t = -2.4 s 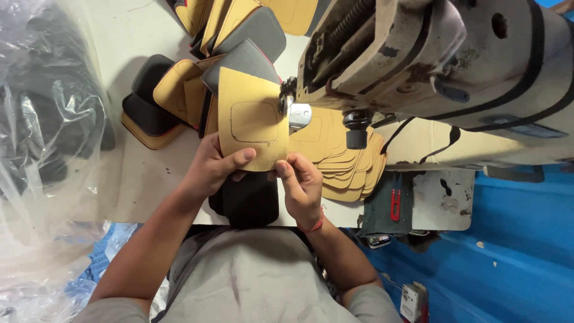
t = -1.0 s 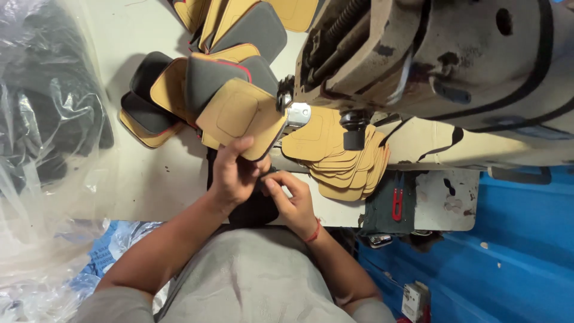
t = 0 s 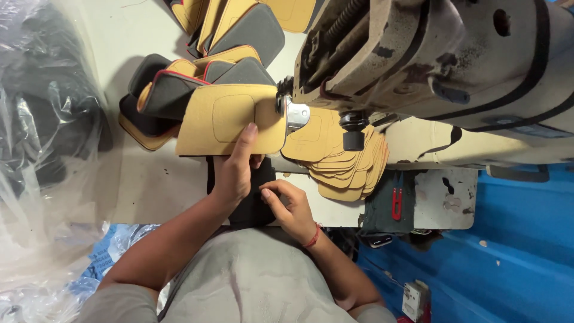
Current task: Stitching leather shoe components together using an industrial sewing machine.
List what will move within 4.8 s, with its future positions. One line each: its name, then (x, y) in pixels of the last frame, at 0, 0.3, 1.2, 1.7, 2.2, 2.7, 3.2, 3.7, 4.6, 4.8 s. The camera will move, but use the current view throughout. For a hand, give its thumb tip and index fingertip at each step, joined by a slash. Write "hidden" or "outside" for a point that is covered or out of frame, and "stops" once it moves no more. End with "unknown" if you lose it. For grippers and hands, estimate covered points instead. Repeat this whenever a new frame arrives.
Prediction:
tan and grey leather panel with red edge: (233, 119) (234, 106) (238, 136) (235, 131) (244, 139) (252, 141) (252, 142) (252, 141) (251, 81) (250, 68)
left hand: (251, 126)/(255, 129) (253, 112)/(258, 113) (263, 139)/(280, 153) (260, 140)/(275, 153) (266, 140)/(289, 156) (257, 181)/(249, 166) (247, 148)/(233, 119) (249, 153)/(232, 125) (253, 97)/(233, 62) (250, 85)/(232, 48)
right hand: (265, 192)/(262, 190) (264, 193)/(262, 190) (267, 199)/(263, 191) (265, 195)/(264, 192) (265, 200)/(267, 189) (283, 189)/(276, 182) (280, 181)/(273, 176) (282, 186)/(272, 186) (305, 151)/(299, 149) (451, 169)/(472, 162)

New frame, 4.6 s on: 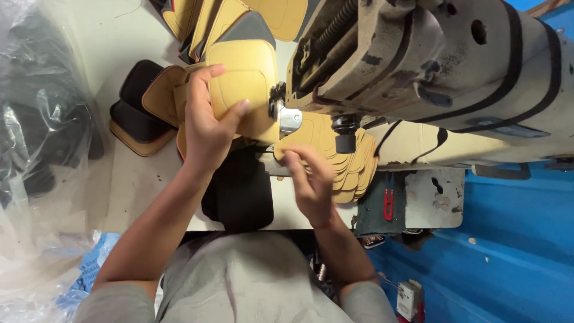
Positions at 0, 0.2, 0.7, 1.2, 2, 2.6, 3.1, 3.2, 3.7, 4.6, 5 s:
tan and grey leather panel with red edge: (243, 89) (242, 77) (238, 65) (236, 117) (247, 169) (245, 166) (240, 160) (235, 156) (257, 71) (252, 80) (252, 80)
left hand: (245, 104)/(225, 70) (242, 93)/(224, 57) (242, 82)/(216, 43) (223, 135)/(210, 125) (242, 185)/(244, 182) (236, 183)/(239, 178) (228, 172)/(231, 167) (221, 161)/(223, 156) (245, 78)/(248, 45) (241, 199)/(228, 165) (242, 197)/(221, 158)
right hand: (297, 157)/(291, 154) (437, 171)/(456, 164) (457, 163)/(474, 159) (446, 162)/(470, 157) (441, 164)/(471, 159) (442, 164)/(472, 160) (442, 162)/(473, 158) (443, 161)/(474, 158) (326, 152)/(341, 133) (292, 146)/(310, 114) (293, 145)/(315, 119)

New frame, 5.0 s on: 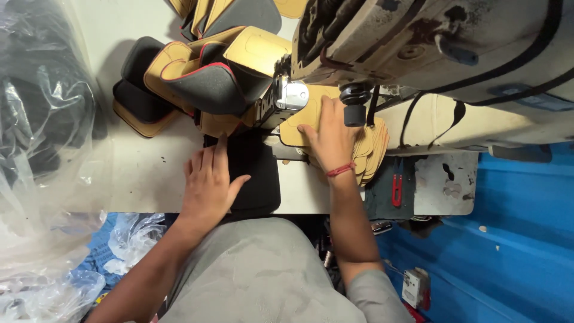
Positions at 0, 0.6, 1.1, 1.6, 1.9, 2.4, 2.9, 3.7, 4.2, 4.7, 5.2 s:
tan leather piece with handwriting: (309, 117) (307, 118) (308, 149) (346, 152) (270, 166) (260, 165) (252, 156) (245, 124) (245, 120) (250, 114) (244, 108)
black padded piece: (251, 175) (264, 182) (261, 166) (258, 160) (262, 159) (259, 164) (252, 155) hidden hidden hidden hidden
dark metal sewing machine lever: (520, 154) (520, 154) (520, 154) (520, 154) (520, 154) (520, 154) (520, 154) (520, 154) (520, 154) (503, 154) (518, 150)
left hand: (247, 179)/(226, 138) (259, 190)/(262, 163) (253, 165)/(253, 147) (249, 156)/(248, 139) (245, 152)/(260, 141) (249, 156)/(257, 143) (242, 145)/(247, 134) (238, 106)/(242, 97) (236, 101)/(241, 89) (239, 95)/(245, 83) (227, 111)/(228, 85)
right hand: (300, 126)/(323, 99) (301, 132)/(309, 106) (314, 160)/(306, 147) (351, 168)/(345, 156) (291, 178)/(295, 168) (286, 177)/(293, 169) (287, 161)/(286, 164) (279, 138)/(279, 150) (400, 147)/(411, 144) (449, 149)/(480, 146) (275, 166)/(272, 156)

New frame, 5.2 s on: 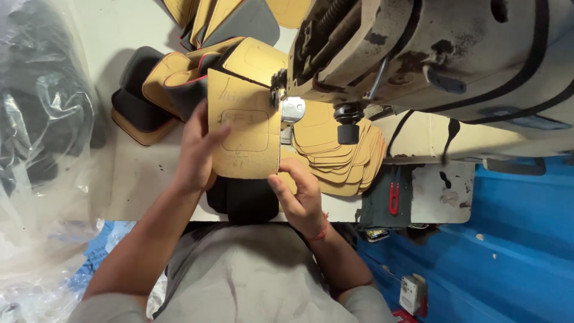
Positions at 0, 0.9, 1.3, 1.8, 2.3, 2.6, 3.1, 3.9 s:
tan leather piece with handwriting: (244, 126) (245, 107) (246, 87) (231, 82) (219, 93) (223, 104) (233, 124) (236, 109)
left hand: (228, 124)/(229, 98) (240, 125)/(247, 128) (242, 102)/(250, 104) (235, 103)/(240, 106) (232, 110)/(233, 87) (234, 114)/(232, 97) (235, 127)/(230, 115) (243, 113)/(253, 115)
right hand: (275, 177)/(271, 167) (276, 154)/(269, 157) (276, 133)/(267, 137) (264, 162)/(258, 166) (260, 178)/(256, 181) (258, 179)/(255, 182) (258, 182)/(255, 182) (258, 183)/(259, 185)

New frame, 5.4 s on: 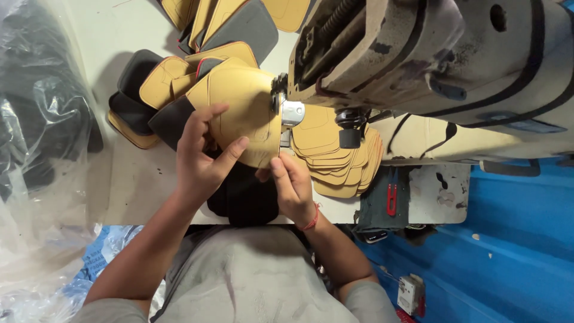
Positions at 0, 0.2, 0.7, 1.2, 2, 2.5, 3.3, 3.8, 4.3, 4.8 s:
tan leather piece with handwriting: (245, 117) (242, 100) (241, 63) (231, 43) (219, 53) (210, 49) (203, 100) stops
tan leather piece with red back: (288, 167) (288, 167) (288, 167) (288, 167) (288, 167) (288, 167) (270, 190) (323, 249) (247, 192) (244, 187)
black padded piece: (253, 196) (253, 196) (253, 196) (253, 196) (253, 196) (253, 196) (243, 201) (248, 184) (248, 189) (248, 183)
left hand: (244, 141)/(222, 105) (248, 129)/(224, 92) (245, 90)/(221, 48) (236, 70)/(203, 22) (238, 67)/(244, 69) (216, 62)/(205, 21) (250, 197)/(245, 169) (247, 176)/(255, 169) (226, 164)/(244, 154) (233, 164)/(241, 148)
right hand: (275, 161)/(262, 169) (277, 148)/(263, 159) (355, 167)/(350, 154) (467, 163)/(488, 153) (462, 160)/(488, 154) (430, 159)/(454, 150) (284, 197)/(294, 190) (350, 209)/(338, 196) (282, 195)/(289, 182) (278, 195)/(288, 182)

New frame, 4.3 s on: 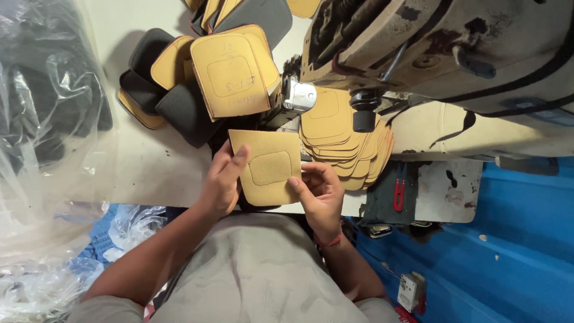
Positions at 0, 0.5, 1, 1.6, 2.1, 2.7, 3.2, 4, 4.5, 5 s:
tan leather piece with red back: (267, 167) (264, 162) (263, 159) (258, 117) (257, 111) (257, 109) (255, 101) (255, 55) (241, 83) (240, 93)
dark metal sewing machine lever: (527, 165) (527, 165) (527, 165) (527, 165) (509, 164) (535, 160) stops
left hand: (239, 145)/(257, 137) (246, 146)/(254, 131) (245, 141)/(256, 129) (243, 90)/(255, 80) (244, 81)/(256, 68) (242, 128)/(254, 114) (246, 129)/(257, 122) (255, 79)/(259, 69) (252, 94)/(251, 86) (251, 110)/(255, 98)
right hand: (293, 181)/(300, 168) (289, 181)/(300, 168) (296, 170)/(305, 156) (308, 139)/(308, 134) (462, 158)/(496, 155) (286, 162)/(282, 157) (283, 156)/(276, 156) (286, 124)/(272, 129) (276, 160)/(268, 163) (275, 167)/(269, 169)

